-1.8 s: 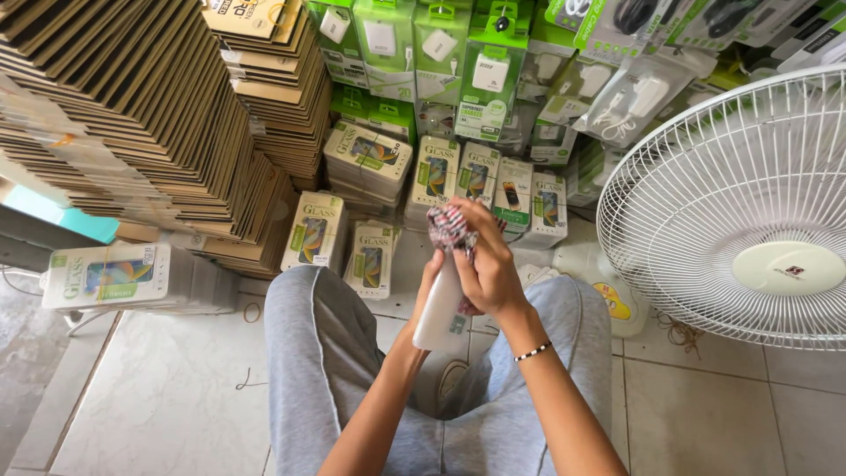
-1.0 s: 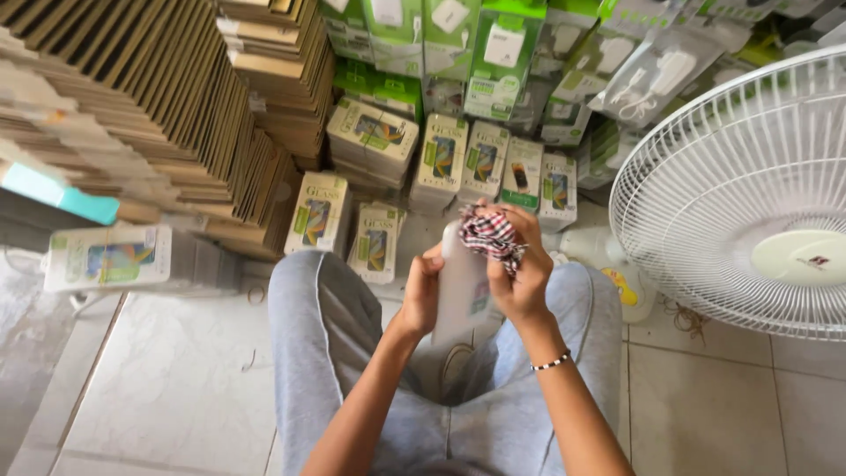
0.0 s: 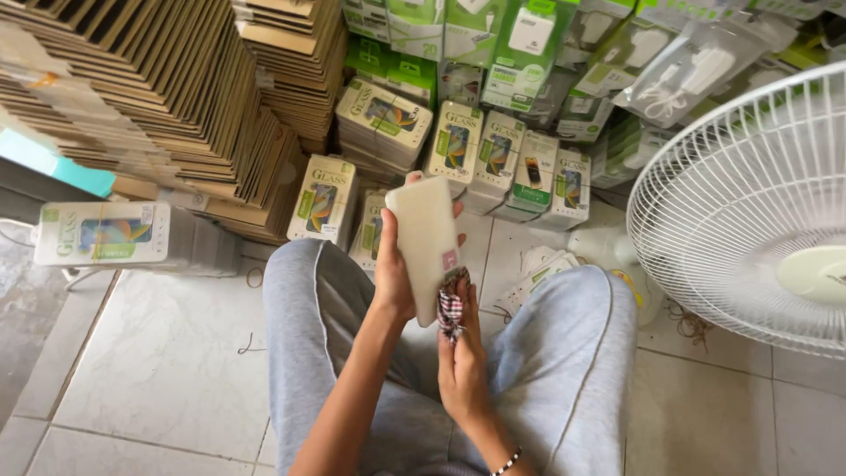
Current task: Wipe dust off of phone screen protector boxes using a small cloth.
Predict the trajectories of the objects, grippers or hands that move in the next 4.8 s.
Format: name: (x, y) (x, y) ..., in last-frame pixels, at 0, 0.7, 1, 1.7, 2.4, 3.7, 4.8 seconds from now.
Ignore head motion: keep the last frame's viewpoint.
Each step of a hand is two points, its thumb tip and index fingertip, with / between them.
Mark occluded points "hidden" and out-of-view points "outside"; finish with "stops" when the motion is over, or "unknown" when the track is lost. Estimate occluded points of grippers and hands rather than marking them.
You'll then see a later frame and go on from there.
red and white checkered cloth: (452, 301) (412, 244) (456, 245) (536, 318) (513, 190) (503, 195) (463, 309)
white tempered glass screen protector box: (427, 247) (385, 247) stops
white tempered glass screen protector box: (539, 283) (539, 283) (539, 283) (547, 287) (525, 175) (490, 271) (456, 241)
left hand: (383, 207)/(421, 173) (379, 219)/(377, 217) (407, 223)/(397, 211) (525, 295)/(524, 274) (476, 181)/(519, 181) (451, 227)/(509, 234) (418, 216)/(468, 195)
right hand: (448, 327)/(459, 289) (403, 244)/(410, 242) (448, 236)/(456, 240) (542, 309)/(535, 318) (497, 219)/(514, 180) (486, 228)/(496, 181) (464, 326)/(478, 284)

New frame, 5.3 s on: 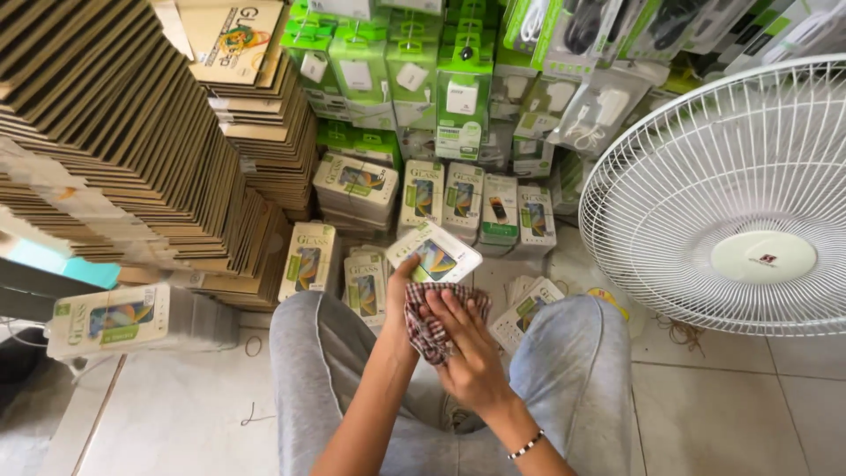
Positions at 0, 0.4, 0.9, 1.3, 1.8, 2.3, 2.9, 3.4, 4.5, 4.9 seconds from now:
red and white checkered cloth: (434, 321) (487, 280) (442, 276) (442, 266) (474, 255) (506, 242) (487, 243) (512, 311) (423, 319) (388, 242)
white tempered glass screen protector box: (434, 260) (438, 253) (444, 284) (452, 289) (456, 303) (451, 301) (445, 303) (433, 269) (394, 279) (391, 295)
left hand: (414, 254)/(432, 247) (425, 242)/(444, 231) (440, 290)/(454, 276) (425, 289)/(458, 279) (423, 288)/(472, 277) (421, 295)/(468, 291) (418, 260)/(456, 261) (397, 239)/(427, 240) (379, 265)/(361, 251) (364, 269)/(388, 263)
right hand: (439, 345)/(435, 314) (499, 294)/(489, 270) (437, 305)/(427, 281) (447, 288)/(439, 263) (472, 280)/(471, 241) (508, 263)/(508, 235) (492, 257)/(480, 262) (527, 330)/(521, 295) (428, 331)/(424, 323) (389, 259)/(383, 236)

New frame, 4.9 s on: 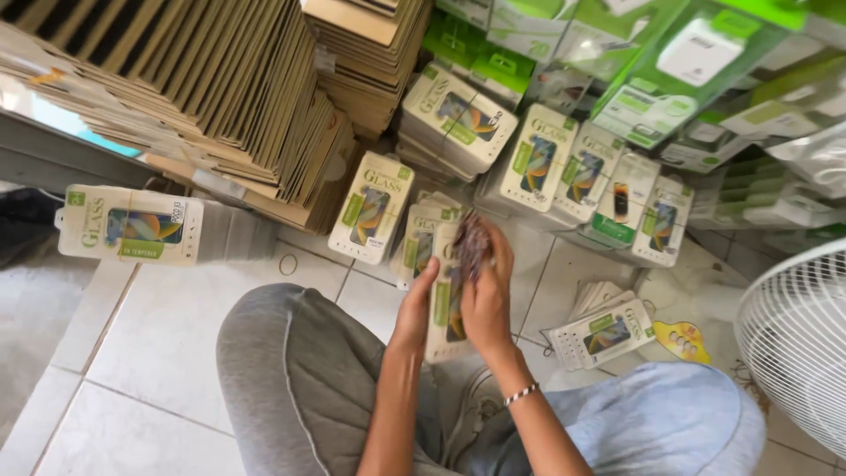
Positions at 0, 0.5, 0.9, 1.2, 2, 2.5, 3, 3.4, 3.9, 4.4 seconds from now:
red and white checkered cloth: (472, 245) (472, 216) (590, 362) (574, 347) (675, 272) (550, 305) (581, 319) (575, 329) (481, 431) (528, 368)
white tempered glass screen protector box: (451, 291) (428, 241) (408, 257) stops
white tempered glass screen protector box: (601, 335) (601, 335) (601, 335) (598, 324) (566, 256) (512, 332) (518, 314) (512, 332) (498, 308) (510, 352)
left hand: (428, 263)/(459, 258) (426, 258)/(420, 226) (557, 313)/(574, 304) (578, 327)/(591, 310) (569, 278)/(576, 249) (483, 283)/(550, 268) (491, 291)/(555, 275) (478, 288)/(560, 283) (427, 276)/(537, 277) (473, 301)/(527, 270)
right hand: (467, 267)/(467, 236) (466, 228)/(467, 223) (617, 374)/(609, 367) (596, 361)/(579, 356) (671, 289)/(667, 275) (541, 334)/(558, 296) (569, 345)/(600, 307) (545, 351)/(568, 317) (485, 465)/(474, 431) (536, 390)/(540, 342)

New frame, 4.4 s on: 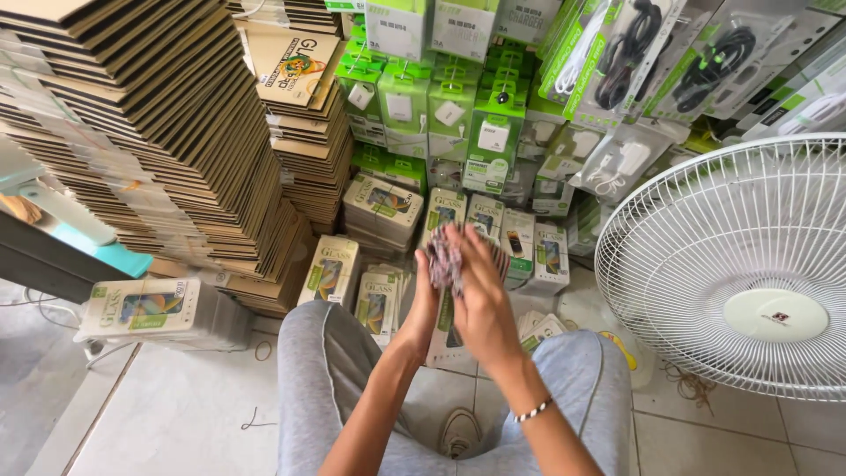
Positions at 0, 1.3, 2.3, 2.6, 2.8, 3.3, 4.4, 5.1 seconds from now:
red and white checkered cloth: (447, 260) (492, 334) (500, 279) (500, 281) (528, 261) (412, 322) (520, 364) (514, 308)
white tempered glass screen protector box: (452, 304) (469, 284) (463, 328) (460, 331) (451, 314) (398, 299) (369, 302) (369, 302)
white tempered glass screen protector box: (543, 336) (543, 336) (543, 336) (543, 336) (543, 336) (543, 336) (534, 323) (524, 274)
left hand: (417, 256)/(453, 252) (457, 267)/(456, 239) (453, 296)/(485, 287) (442, 303)/(478, 305) (420, 283)/(474, 277) (385, 264)/(386, 254) (510, 330)/(516, 323) (510, 294)/(504, 282)
right hand: (457, 281)/(447, 236) (498, 347)/(488, 318) (495, 297)/(487, 269) (504, 289)/(499, 268) (521, 278)/(521, 252) (413, 329)/(409, 310) (534, 358)/(533, 368) (525, 304)/(525, 308)

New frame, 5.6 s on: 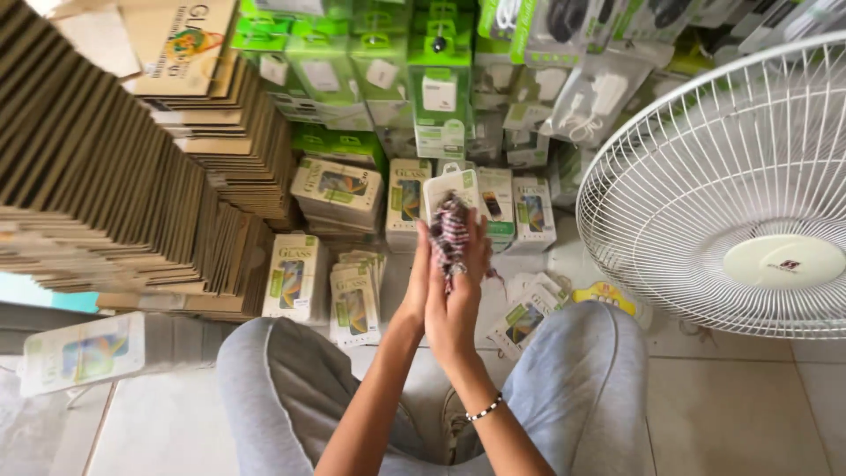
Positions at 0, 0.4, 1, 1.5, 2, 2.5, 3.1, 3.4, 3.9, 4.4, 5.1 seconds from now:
red and white checkered cloth: (452, 235) (422, 211) (418, 269) (439, 288) (409, 375) (425, 301) (415, 385) (431, 386) (466, 362) (440, 317) (425, 310)
white tempered glass screen protector box: (451, 212) (434, 276) (422, 261) (424, 253) (404, 255) (451, 290) (422, 273) (417, 279) (432, 273) (444, 313) (444, 343)
left hand: (424, 233)/(465, 229) (394, 246)/(435, 222) (376, 254)/(439, 235) (374, 254)/(441, 246) (345, 239)/(420, 214) (372, 269)/(455, 257) (404, 265)/(421, 238) (372, 255)/(425, 245) (399, 263)/(432, 243) (441, 304)/(449, 293) (414, 300)/(448, 276)
right hand: (436, 257)/(458, 219) (407, 245)/(406, 198) (403, 306)/(400, 264) (430, 315)/(436, 279) (414, 399)/(401, 360) (424, 316)/(411, 275) (425, 413)/(401, 371) (437, 404)/(423, 374) (476, 383)/(461, 341) (455, 337)/(433, 290) (432, 327)/(420, 298)

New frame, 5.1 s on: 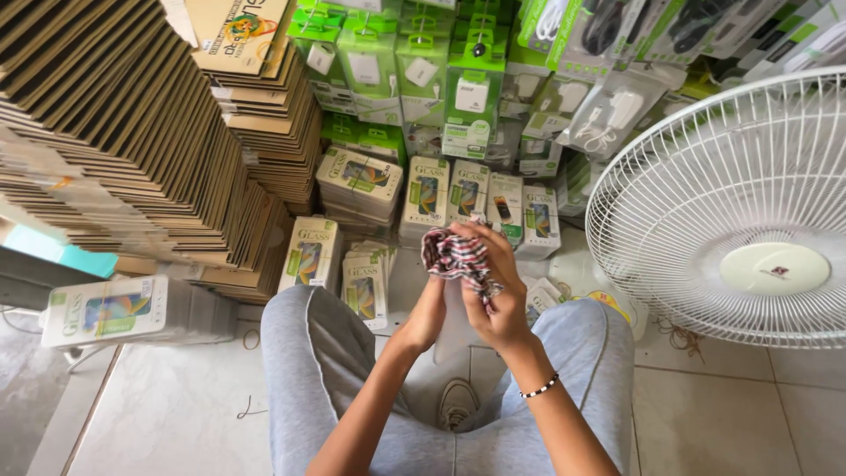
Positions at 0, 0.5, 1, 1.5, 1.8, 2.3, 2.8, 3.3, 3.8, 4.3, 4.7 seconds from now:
red and white checkered cloth: (459, 258) (477, 248) (437, 257) (439, 323) (478, 288) (389, 340) (419, 237) (391, 267) (403, 251) (664, 226) (549, 354)
white tempered glass screen protector box: (456, 311) (459, 306) (441, 244) (416, 259) (428, 265) (419, 265) (380, 281) (362, 276) (352, 283) (363, 285) (363, 285)
left hand: (436, 264)/(465, 248) (437, 266)/(475, 270) (405, 245)/(454, 231) (371, 233)/(400, 200) (402, 241)/(371, 211) (378, 255)/(432, 254) (340, 260)/(376, 248) (346, 275)/(326, 256) (350, 311)/(343, 279) (475, 226)/(478, 213) (490, 313)/(498, 304)
right hand: (464, 273)/(454, 247) (478, 267)/(481, 237) (432, 288)/(440, 249) (431, 345)/(433, 306) (476, 299)/(478, 277) (405, 358)/(380, 319) (410, 253)/(407, 256) (380, 272)/(389, 265) (393, 253)/(403, 258) (662, 232)/(667, 236) (553, 339)/(547, 342)

